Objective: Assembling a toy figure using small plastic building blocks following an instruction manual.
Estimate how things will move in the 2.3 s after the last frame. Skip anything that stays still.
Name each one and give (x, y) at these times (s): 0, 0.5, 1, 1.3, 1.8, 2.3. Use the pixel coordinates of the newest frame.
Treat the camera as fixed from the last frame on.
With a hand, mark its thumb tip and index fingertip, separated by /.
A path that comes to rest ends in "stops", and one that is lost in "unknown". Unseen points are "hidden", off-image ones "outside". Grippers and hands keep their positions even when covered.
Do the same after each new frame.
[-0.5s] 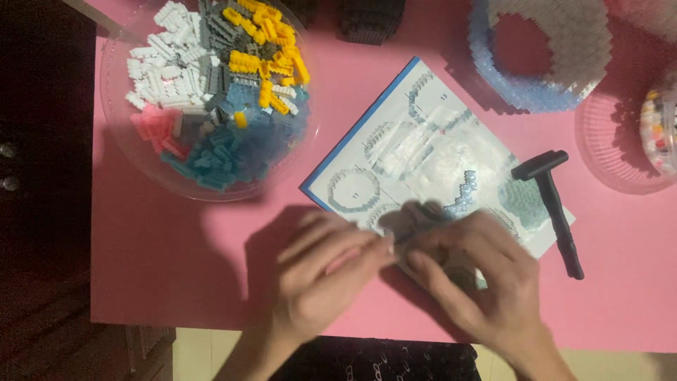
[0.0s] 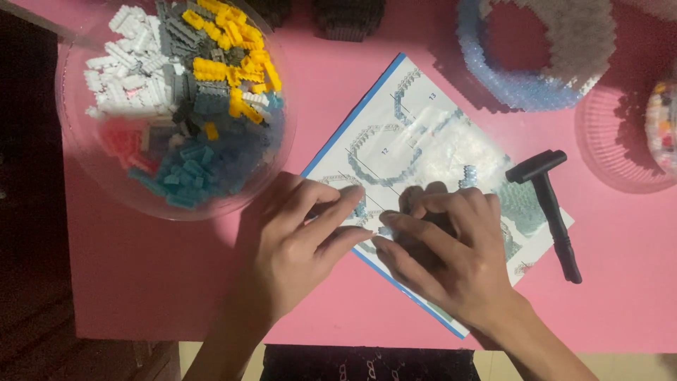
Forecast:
small translucent blue building block: (385, 231) (373, 219) stops
left hand: (367, 231)/(363, 195) (356, 225)/(368, 207) (355, 218)/(367, 207) (356, 218)/(366, 207) (359, 220)/(366, 209) (372, 238)/(368, 209)
right hand: (379, 252)/(386, 218) (383, 234)/(384, 217) stops

